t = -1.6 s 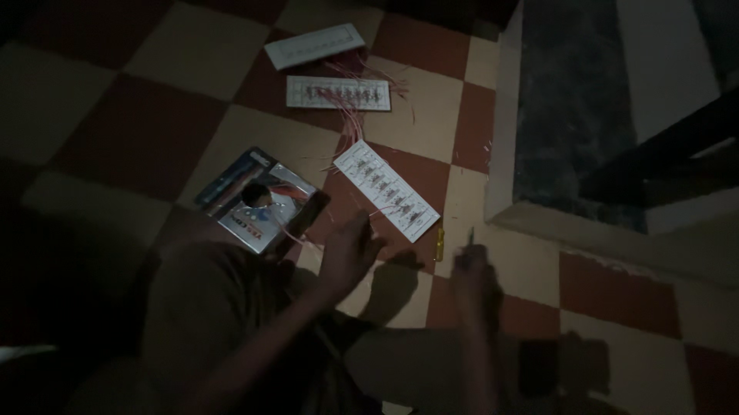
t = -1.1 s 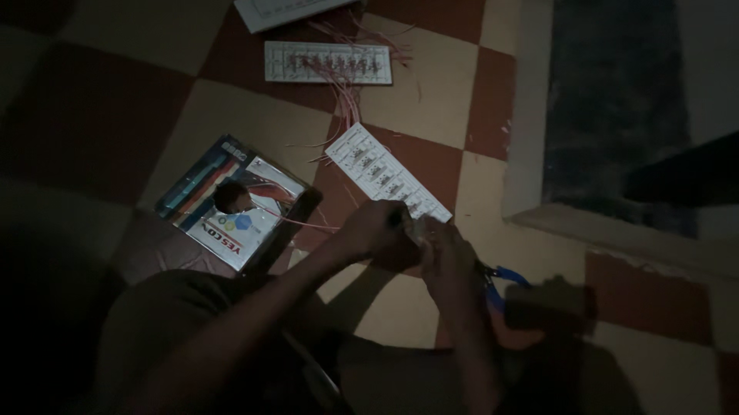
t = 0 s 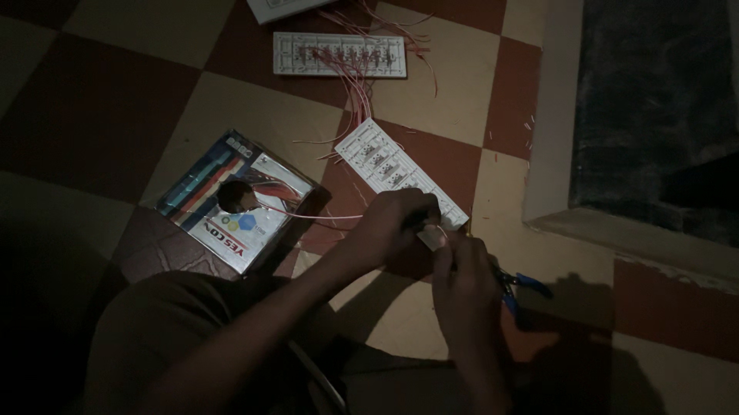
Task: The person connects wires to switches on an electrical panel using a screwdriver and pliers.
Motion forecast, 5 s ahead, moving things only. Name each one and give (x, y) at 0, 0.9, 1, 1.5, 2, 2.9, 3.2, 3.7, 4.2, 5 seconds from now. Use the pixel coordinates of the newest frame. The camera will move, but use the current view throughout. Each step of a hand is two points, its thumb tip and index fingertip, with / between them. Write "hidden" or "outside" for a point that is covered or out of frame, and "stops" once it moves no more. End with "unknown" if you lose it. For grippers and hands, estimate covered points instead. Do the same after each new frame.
red wire: (329, 217) (328, 216) (328, 218) (331, 217) (333, 231) (337, 217) (337, 229) stops
left hand: (427, 222)/(429, 217) (426, 223)/(428, 214) (428, 223)/(428, 213) (433, 229)/(430, 215) (423, 229)/(427, 220) (426, 241)/(436, 230) (430, 260)/(434, 245) (434, 268)/(428, 246) (429, 257)/(430, 244) (417, 222)/(412, 208)
right hand: (442, 243)/(447, 240) (442, 245)/(450, 230) (445, 242)/(445, 239) (451, 230)/(439, 224) (457, 232)/(446, 224) (458, 246)/(454, 241) (445, 258)/(445, 255) (440, 246)/(437, 248) (444, 259)/(445, 254) (455, 250)/(490, 248)

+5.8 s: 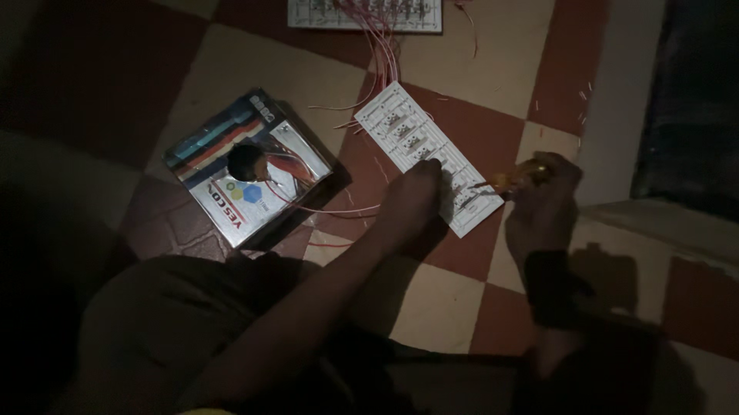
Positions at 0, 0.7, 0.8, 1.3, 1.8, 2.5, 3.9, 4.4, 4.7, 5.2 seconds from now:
yellow screwdriver: (510, 180) (468, 172) (462, 173) (471, 171) (467, 170) (469, 166) (470, 175) (484, 173) (483, 175) (475, 186)
red wire: (343, 211) (342, 209) (343, 209) (342, 203) (338, 195) (342, 197) (351, 197) (362, 180) (363, 183) (368, 189)
left hand: (438, 188)/(433, 180) (436, 201)/(432, 182) (435, 201)/(432, 184) (432, 198)/(426, 183) (425, 177)/(422, 172) (439, 188)/(434, 183) (449, 187)/(446, 184) (458, 189)/(460, 175) (461, 184)/(460, 173) (460, 192)/(461, 183)
right hand: (559, 158)/(546, 153) (456, 173)/(462, 154) (462, 162)/(464, 151) (466, 166)/(470, 150) (467, 164)/(473, 156) (471, 169)/(476, 152) (469, 179)/(476, 161) (476, 171)/(486, 144) (480, 176)/(494, 137) (469, 198)/(482, 147)

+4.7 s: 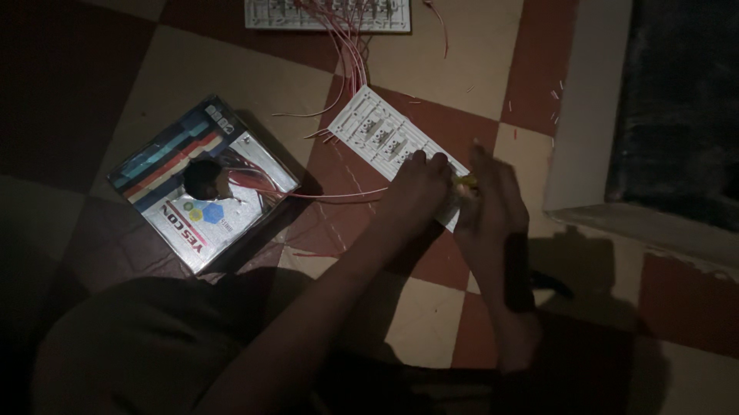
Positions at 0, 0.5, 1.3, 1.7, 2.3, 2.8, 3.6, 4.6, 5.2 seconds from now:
white switch panel: (398, 148) (398, 148) (398, 148) (398, 148) (398, 148) (418, 179) (411, 202) (416, 201) (409, 206)
yellow screwdriver: (465, 182) (458, 193) hidden hidden hidden (483, 234) (473, 252) (463, 218) (469, 227)
red wire: (343, 195) (348, 200) (350, 200) (349, 201) (349, 201) (340, 209) (315, 235) stops
left hand: (442, 189)/(440, 178) (442, 198)/(442, 188) (443, 201)/(445, 186) (443, 207)/(446, 193) (447, 193)/(447, 184) (438, 194)/(449, 171) (441, 197)/(434, 161) (451, 211)/(455, 168) (447, 209)/(451, 170)
right hand: (463, 183)/(475, 144) (452, 205)/(463, 154) (463, 208)/(467, 171) (448, 200)/(459, 177) (458, 187)/(470, 183) (547, 237)/(540, 233) (469, 259)/(481, 242) (475, 252)/(470, 219) (469, 229)/(477, 230)

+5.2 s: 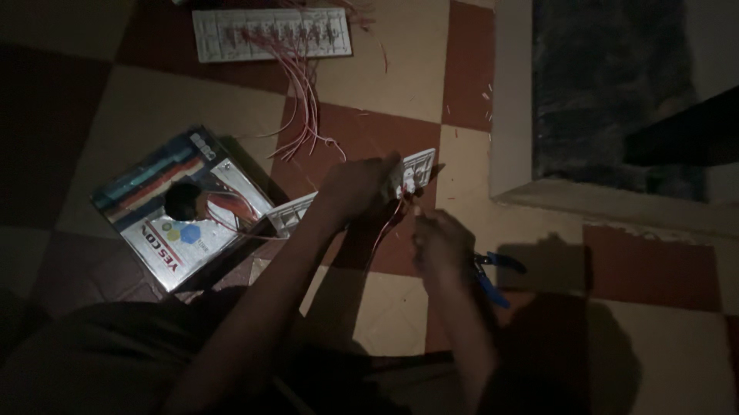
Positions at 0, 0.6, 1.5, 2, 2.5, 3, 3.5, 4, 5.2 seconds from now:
white switch panel: (352, 195) (352, 192) (348, 197) (380, 187) (395, 171) (406, 178) (400, 172) stops
yellow screwdriver: (417, 211) (410, 207) (450, 210) (457, 202) stops
blue-handled pliers: (492, 272) (492, 272) (492, 272) (492, 272) (492, 272) (492, 272) (492, 272) (513, 262) hidden
red wire: (256, 235) (256, 235) (256, 235) (256, 235) (304, 215) (370, 213) (347, 188) (351, 173) (365, 171)
left hand: (394, 196)/(393, 159) (388, 191)/(396, 156) (390, 227)/(382, 159) (400, 203)/(411, 175) (389, 200)/(386, 193) (336, 219)/(339, 212) (286, 165)/(285, 159) (313, 158)/(320, 157) (329, 136)/(338, 131)
right hand: (415, 212)/(423, 212) (407, 220)/(420, 221) (443, 220)/(461, 210) (417, 243)/(429, 207) (413, 225)/(428, 207) (408, 222)/(431, 209) (434, 221)/(470, 196) (437, 237)/(448, 213) (331, 191)/(323, 165)

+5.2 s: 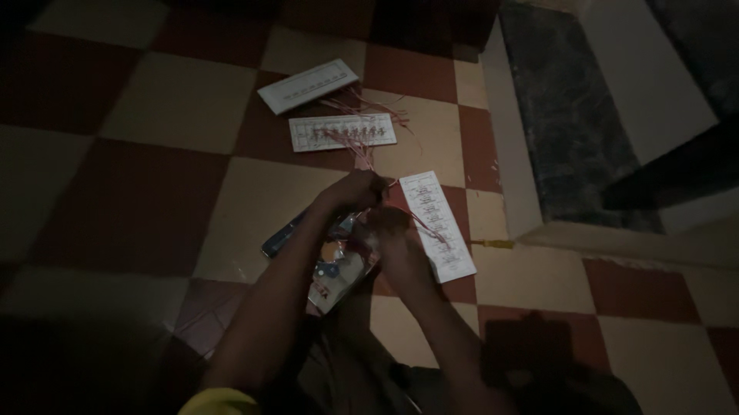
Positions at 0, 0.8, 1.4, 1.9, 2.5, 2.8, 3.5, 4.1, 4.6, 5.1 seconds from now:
white switch panel: (438, 226) (438, 226) (438, 226) (438, 226) (397, 213) (381, 224) (396, 257) (359, 234) stops
blue-handled pliers: hidden (433, 338) (464, 274) (468, 212) (406, 225) (402, 233) (412, 264) (451, 241) (423, 225) (419, 226)
red wire: (416, 220) (416, 279) stops
red wire: hidden hidden hidden (283, 145) (295, 187) (313, 134) (311, 145) (391, 213) (412, 218) (410, 218)
left hand: (376, 203)/(382, 199) (335, 281)/(332, 279) (328, 225)/(316, 219) (242, 153)/(237, 145) (275, 124)/(274, 129) (315, 137)/(315, 128) (316, 141)/(311, 146) (388, 213)/(384, 217) (407, 222)/(410, 222) (407, 228)/(405, 219)
right hand: (388, 241)/(380, 222) (433, 319)/(428, 333) (463, 260)/(455, 266) (447, 219)/(459, 219) (410, 232)/(418, 227) (414, 239)/(410, 232) (418, 278)/(412, 255) (440, 238)/(444, 238) (420, 235)/(420, 228) (421, 237)/(423, 235)

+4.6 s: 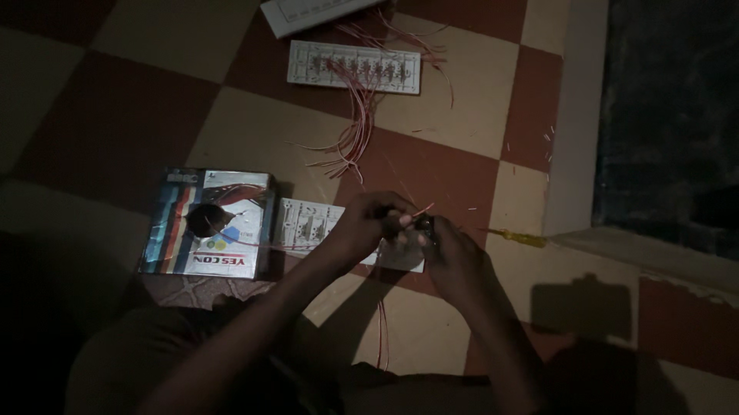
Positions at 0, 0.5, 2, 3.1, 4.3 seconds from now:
blue-handled pliers: (425, 228) (421, 228) (508, 261) stops
red wire: (416, 214) (414, 214) (296, 242) (300, 223) (301, 236)
left hand: (408, 218)/(413, 218) (407, 225)/(408, 214) (420, 210)/(420, 205) stops
right hand: (422, 237)/(427, 226) (424, 238)/(428, 235) (430, 222)/(434, 202) (432, 222)/(440, 221) (436, 218)/(442, 218)

